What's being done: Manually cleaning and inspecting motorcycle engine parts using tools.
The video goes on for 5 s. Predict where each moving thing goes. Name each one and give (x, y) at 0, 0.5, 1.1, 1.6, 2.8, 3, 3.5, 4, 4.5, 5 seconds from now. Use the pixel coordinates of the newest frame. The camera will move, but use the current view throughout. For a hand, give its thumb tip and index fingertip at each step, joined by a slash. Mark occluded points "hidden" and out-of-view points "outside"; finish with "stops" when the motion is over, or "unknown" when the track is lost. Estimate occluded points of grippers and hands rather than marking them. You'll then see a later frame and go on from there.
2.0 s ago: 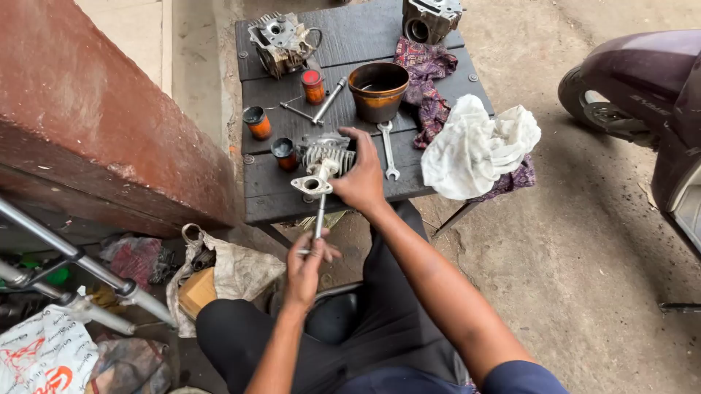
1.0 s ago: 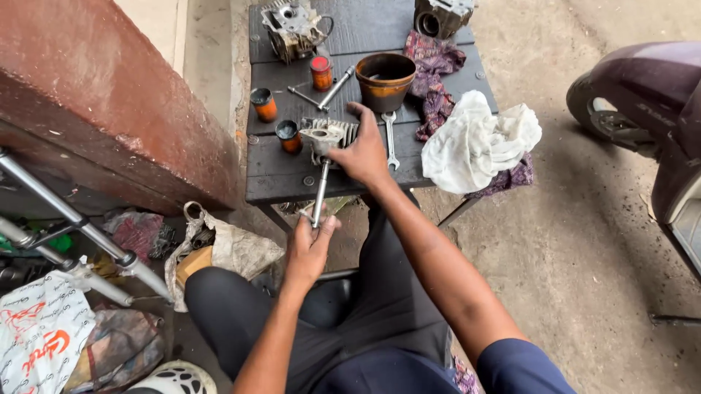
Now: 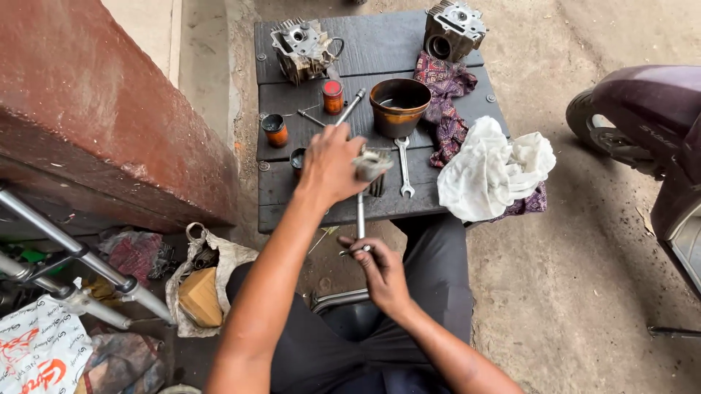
finned cylinder head with intake pipe: (368, 170) (377, 164) (372, 155) (368, 155) (366, 151) (367, 154) (365, 145) (362, 149) stops
left hand: (375, 176)/(358, 149) (377, 175)/(374, 136) (371, 165)/(366, 132) (377, 163)/(365, 133) (379, 153)/(361, 130) (380, 153)/(360, 134) (379, 151)/(360, 123) (374, 156)/(359, 123) stops
right hand: (355, 251)/(351, 250) (365, 251)/(356, 250) (378, 252)/(379, 243) (397, 242)/(383, 244) (401, 238)/(384, 238) (347, 261)/(367, 234) (422, 242)/(379, 241) (375, 273)/(404, 220) (352, 274)/(379, 222) (357, 276)/(377, 221)

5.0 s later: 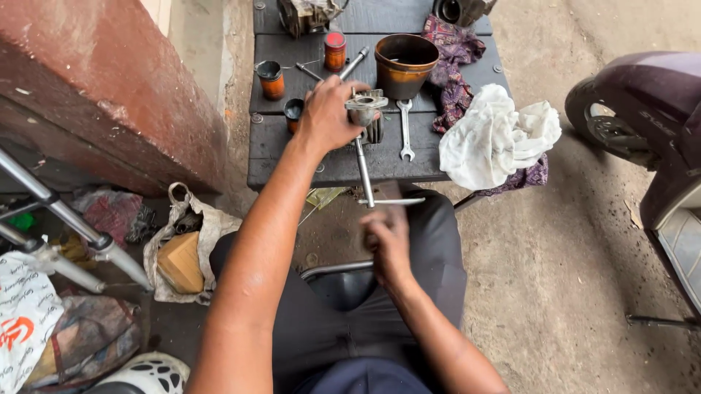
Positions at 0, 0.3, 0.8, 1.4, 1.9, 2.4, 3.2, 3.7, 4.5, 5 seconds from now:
right hand: (353, 236)/(375, 185) (360, 224)/(380, 188) (371, 234)/(398, 182) (342, 244)/(347, 206) (364, 226)/(376, 188) (345, 237)/(361, 190) (363, 241)/(381, 182) (372, 225)/(394, 182) (349, 245)/(353, 196) (355, 235)/(365, 197)

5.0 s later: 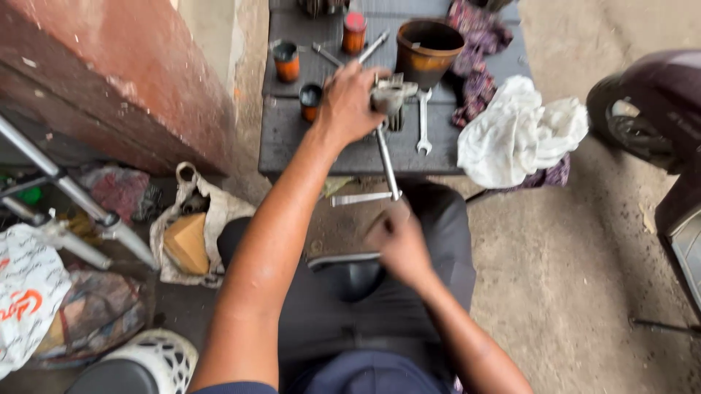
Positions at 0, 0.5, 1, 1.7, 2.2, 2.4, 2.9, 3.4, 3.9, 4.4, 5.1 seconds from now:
right hand: (368, 229)/(381, 191) (375, 227)/(389, 192) (358, 242)/(368, 192) (361, 248)/(367, 192) (382, 225)/(405, 174) (368, 245)/(378, 185) (378, 224)/(405, 175) (361, 238)/(369, 190) (371, 232)/(387, 177) (376, 223)/(390, 182) (368, 224)/(380, 197)

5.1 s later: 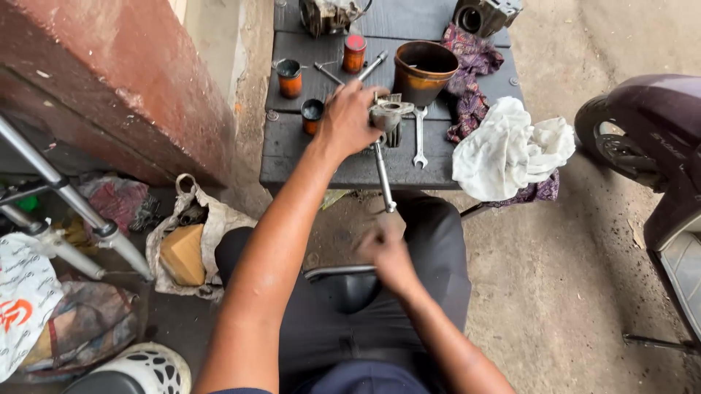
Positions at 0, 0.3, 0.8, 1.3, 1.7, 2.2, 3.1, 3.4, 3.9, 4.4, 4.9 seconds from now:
right hand: (368, 238)/(380, 212) (379, 235)/(384, 219) (352, 258)/(363, 214) (376, 233)/(403, 192) (383, 231)/(411, 187) (361, 248)/(374, 206) (367, 234)/(395, 184) (344, 261)/(359, 211) (376, 242)/(398, 189) (365, 247)/(379, 205) (364, 247)/(385, 202)

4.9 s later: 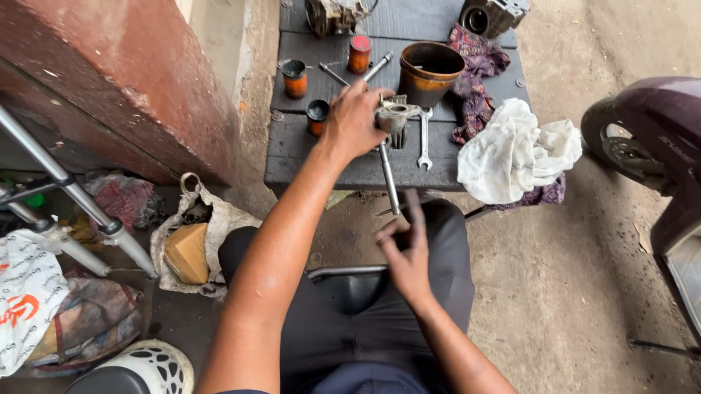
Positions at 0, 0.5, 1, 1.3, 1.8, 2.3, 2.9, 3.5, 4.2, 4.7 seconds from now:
right hand: (369, 246)/(391, 200) (371, 249)/(389, 200) (367, 251)/(381, 201) (364, 247)/(395, 201) (368, 246)/(393, 194) (380, 235)/(405, 191) (365, 259)/(384, 198) (360, 264)/(376, 201) (363, 247)/(380, 201) (360, 253)/(377, 201)

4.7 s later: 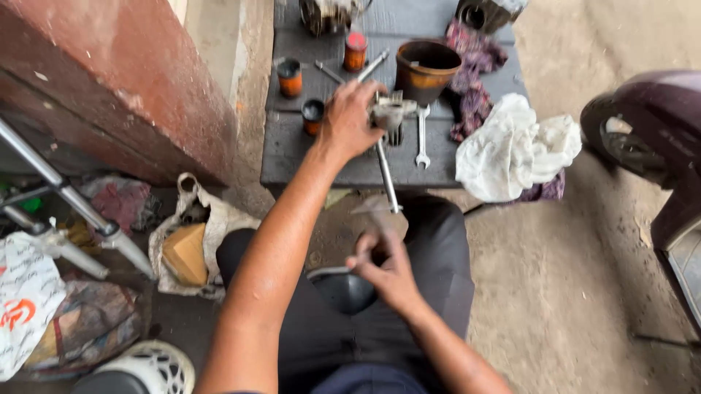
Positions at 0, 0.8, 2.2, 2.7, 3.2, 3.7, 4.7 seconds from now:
right hand: (357, 252)/(374, 200) (352, 256)/(364, 205) (372, 246)/(386, 199) (351, 257)/(369, 203) (371, 235)/(395, 188) (383, 234)/(395, 189) (367, 265)/(364, 209)

